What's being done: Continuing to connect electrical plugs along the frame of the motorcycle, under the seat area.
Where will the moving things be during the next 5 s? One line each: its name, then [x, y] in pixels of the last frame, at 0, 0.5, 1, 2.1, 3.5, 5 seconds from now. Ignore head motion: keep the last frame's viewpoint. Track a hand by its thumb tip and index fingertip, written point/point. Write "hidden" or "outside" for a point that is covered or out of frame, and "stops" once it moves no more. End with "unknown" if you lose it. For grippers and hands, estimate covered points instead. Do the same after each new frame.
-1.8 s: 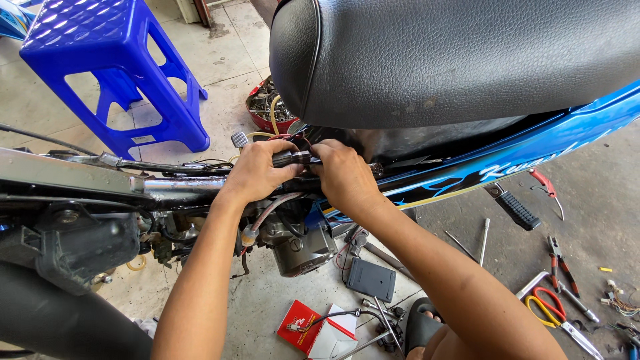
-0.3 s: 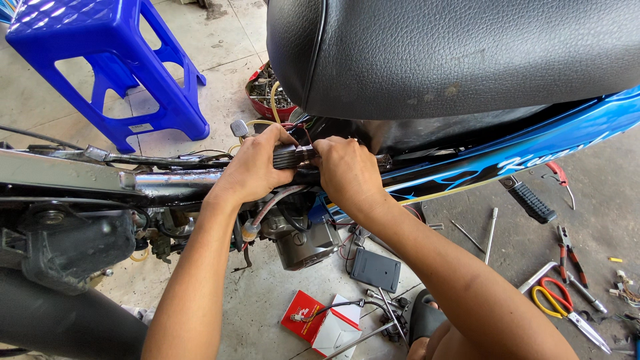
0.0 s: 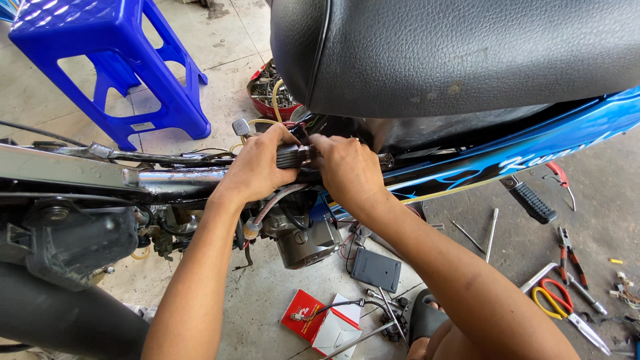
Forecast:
black finned regulator module: [289, 157] [287, 157] [288, 159] [291, 157] [319, 151] hidden
left hand: [296, 178]/[297, 147] [292, 178]/[296, 147] [294, 178]/[297, 147] [299, 178]/[299, 147] [310, 149]/[333, 136] [316, 155]/[330, 152]
right hand: [322, 163]/[315, 144] [323, 163]/[314, 153] [319, 163]/[311, 153] [316, 163]/[309, 149] [301, 187]/[331, 158] [306, 195]/[334, 169]

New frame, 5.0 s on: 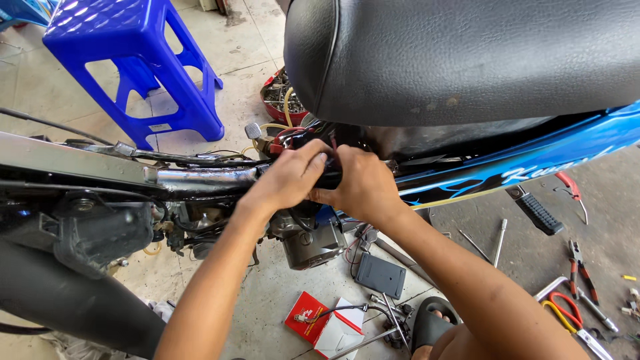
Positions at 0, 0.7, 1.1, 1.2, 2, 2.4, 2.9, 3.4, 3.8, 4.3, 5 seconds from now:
short thin wire: hidden [321, 197] [324, 249] [324, 250] [338, 252] [335, 235] [339, 223] [320, 212] hidden hidden hidden
left hand: [322, 160]/[336, 157] [291, 174]/[287, 166] [214, 216]/[211, 209] [217, 227]/[215, 217] [307, 240]/[303, 224] [315, 235]/[301, 222] [331, 224]/[296, 200] [322, 216]/[305, 200] [321, 218]/[307, 204] [317, 217]/[303, 198] [313, 218]/[304, 199]
right hand: [312, 198]/[339, 174] [341, 212]/[328, 204] [338, 252]/[327, 248] [338, 252]/[327, 248] [353, 254]/[345, 250] [347, 238]/[340, 237] [350, 227]/[347, 222] [329, 221]/[331, 218] [323, 215]/[327, 215] stops

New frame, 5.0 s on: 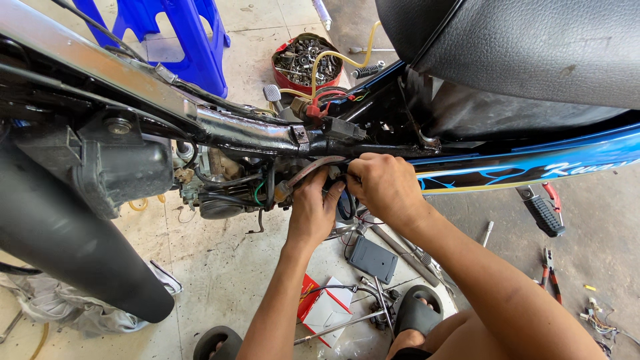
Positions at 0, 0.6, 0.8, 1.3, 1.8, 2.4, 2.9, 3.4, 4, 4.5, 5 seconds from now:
right hand: [354, 180]/[356, 184] [348, 180]/[353, 183] [345, 179]/[349, 182] [352, 186]/[355, 185] [351, 182]/[357, 186] [347, 186]/[350, 187] [352, 185]/[352, 191] [351, 183]/[356, 193] [349, 187]/[356, 186] [353, 185]/[356, 183] [376, 227]/[384, 223]

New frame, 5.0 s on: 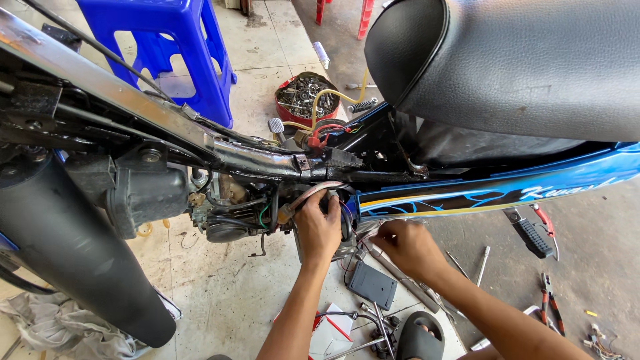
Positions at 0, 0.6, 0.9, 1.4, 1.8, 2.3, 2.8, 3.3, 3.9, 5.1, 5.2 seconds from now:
left hand: [334, 202]/[328, 194] [332, 199]/[331, 194] [337, 200]/[338, 194] [338, 199]/[331, 190] [338, 189]/[326, 180] [337, 190]/[324, 181] [335, 189]/[322, 180] [332, 190]/[319, 180] [335, 189]/[321, 179] [335, 191]/[329, 183] [337, 192]/[334, 185]
right hand: [371, 248]/[379, 243] [376, 257]/[376, 253] [315, 233]/[311, 227] [245, 204]/[252, 198] [244, 205]/[246, 199] [246, 206]/[248, 200] [247, 204]/[250, 200] [249, 203]/[253, 200] [245, 204]/[250, 201] [248, 202]/[253, 201] [254, 206]/[257, 202]

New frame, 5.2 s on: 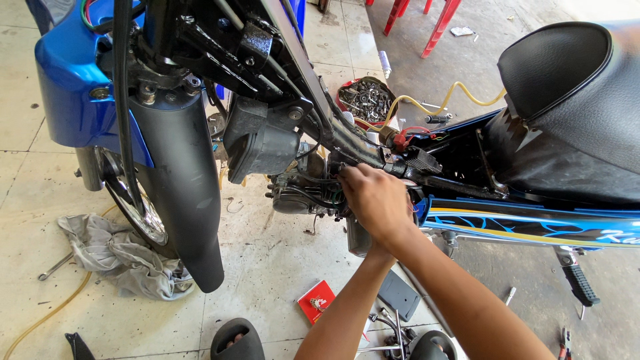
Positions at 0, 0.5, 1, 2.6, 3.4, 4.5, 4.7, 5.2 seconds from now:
left hand: [407, 194]/[402, 187] [399, 203]/[402, 193] [436, 202]/[429, 174] outside unknown
right hand: [343, 185]/[347, 183] [482, 277]/[480, 270] [406, 297]/[390, 285] outside unknown

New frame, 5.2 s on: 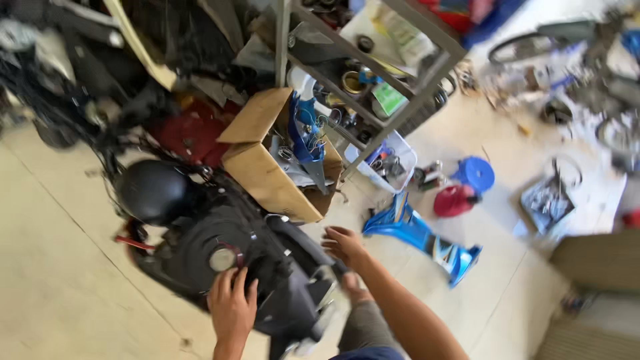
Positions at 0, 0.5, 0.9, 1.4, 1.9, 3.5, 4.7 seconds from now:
blue headlight fairing with wires: [305, 130] [304, 126] [322, 153] outside outside outside outside
left hand: [259, 287]/[249, 275] [286, 279]/[273, 269] [285, 269]/[272, 262] outside outside outside outside
right hand: [330, 233]/[328, 234] [315, 158]/[305, 161] [357, 188]/[340, 192] unknown

